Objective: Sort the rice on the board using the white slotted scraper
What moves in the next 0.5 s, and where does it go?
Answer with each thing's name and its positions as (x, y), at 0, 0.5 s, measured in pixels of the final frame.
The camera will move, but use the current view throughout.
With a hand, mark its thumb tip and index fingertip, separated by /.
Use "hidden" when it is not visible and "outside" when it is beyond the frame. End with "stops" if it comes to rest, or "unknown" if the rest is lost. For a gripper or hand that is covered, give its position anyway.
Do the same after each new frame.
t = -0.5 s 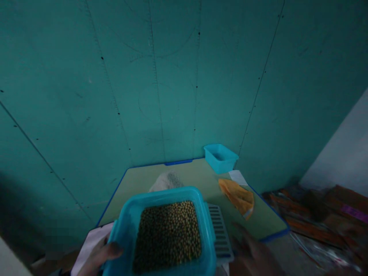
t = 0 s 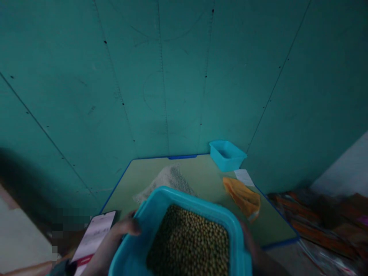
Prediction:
large turquoise plastic tub: (180, 232) (200, 234)
batch of soybeans: (182, 235) (198, 238)

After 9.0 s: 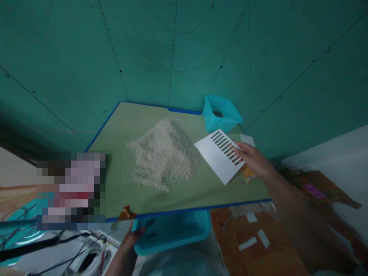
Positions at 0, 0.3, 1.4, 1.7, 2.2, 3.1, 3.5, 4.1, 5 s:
large turquoise plastic tub: (171, 232) (174, 232) (184, 231) (187, 233) (180, 237) (178, 235) (179, 234) (179, 235) (169, 241)
white slotted scraper: (221, 156) (223, 166) (239, 184) (230, 197) (229, 220) (220, 205) (235, 201) (228, 204) (215, 210)
right hand: (232, 149)/(228, 145) (233, 158)/(228, 155) (257, 175)/(251, 172) (245, 186)/(240, 181) (242, 205)/(236, 198) (232, 192)/(227, 186) (249, 190)/(245, 184) (243, 192)/(238, 186) (227, 195)/(222, 189)

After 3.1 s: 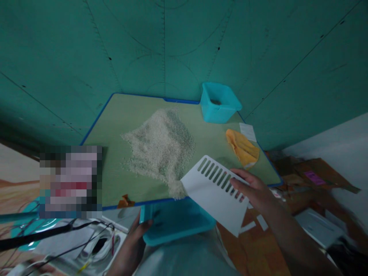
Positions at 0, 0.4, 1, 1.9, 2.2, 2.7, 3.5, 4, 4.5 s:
large turquoise plastic tub: (177, 221) (178, 219) (177, 220) (168, 226) (171, 220) (172, 218) (175, 222) stops
white slotted scraper: (216, 192) (231, 188) (224, 191) (211, 197) (223, 173) (223, 149) (214, 137) (214, 149) (218, 172)
left hand: (151, 217)/(152, 198) (152, 216)/(154, 200) (151, 216)/(154, 200) (140, 223)/(144, 205) (143, 223)/(141, 204) (145, 218)/(143, 203) (145, 222)/(142, 204) (147, 221)/(142, 202) (146, 224)/(151, 208)
right hand: (228, 179)/(223, 174) (245, 176)/(242, 171) (239, 179)/(234, 174) (222, 182)/(218, 177) (238, 163)/(233, 159) (241, 142)/(237, 140) (218, 141)/(215, 144) (217, 159)/(214, 161) (222, 183)/(216, 180)

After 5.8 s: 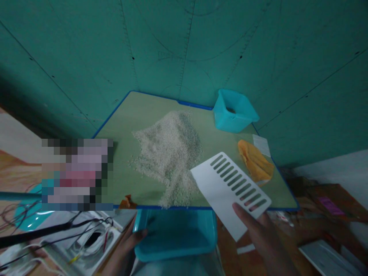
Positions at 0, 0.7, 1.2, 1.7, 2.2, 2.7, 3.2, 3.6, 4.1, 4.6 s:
large turquoise plastic tub: (175, 234) (174, 233) (174, 233) (175, 233) (177, 233) (176, 233) (175, 233) (178, 232) (171, 231) (169, 231)
white slotted scraper: (231, 192) (239, 196) (226, 211) (251, 198) (237, 198) (225, 209) (225, 218) (252, 212) (223, 209) (223, 212)
right hand: (235, 202)/(231, 199) (244, 205)/(241, 200) (234, 219)/(231, 212) (254, 206)/(254, 200) (242, 207)/(242, 202) (234, 217)/(234, 210) (237, 228)/(235, 217) (258, 217)/(258, 210) (233, 216)/(234, 211) (234, 220)/(232, 211)

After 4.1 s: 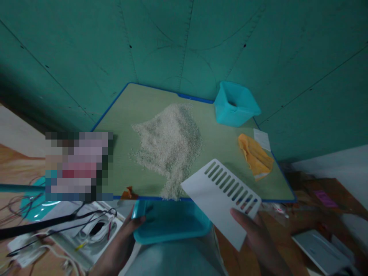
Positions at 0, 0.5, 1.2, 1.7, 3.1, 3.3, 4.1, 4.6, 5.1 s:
white slotted scraper: (222, 200) (221, 203) (212, 171) (196, 164) (198, 168) (197, 170) (198, 171) (194, 173) (192, 176)
pile of white rice: (168, 144) (168, 144) (167, 140) stops
left hand: (145, 213)/(150, 198) (143, 213)/(150, 199) (143, 213)/(148, 197) (143, 216)/(149, 200) (142, 215)/(150, 200) (143, 214)/(151, 200) (143, 215)/(151, 199) (142, 216)/(150, 198) (142, 215)/(148, 206)
right hand: (232, 206)/(232, 203) (232, 210)/(231, 202) (225, 178)/(223, 174) (210, 170)/(206, 169) (210, 176)/(205, 174) (208, 178)/(204, 177) (209, 178)/(205, 176) (206, 180)/(202, 180) (205, 183)/(200, 181)

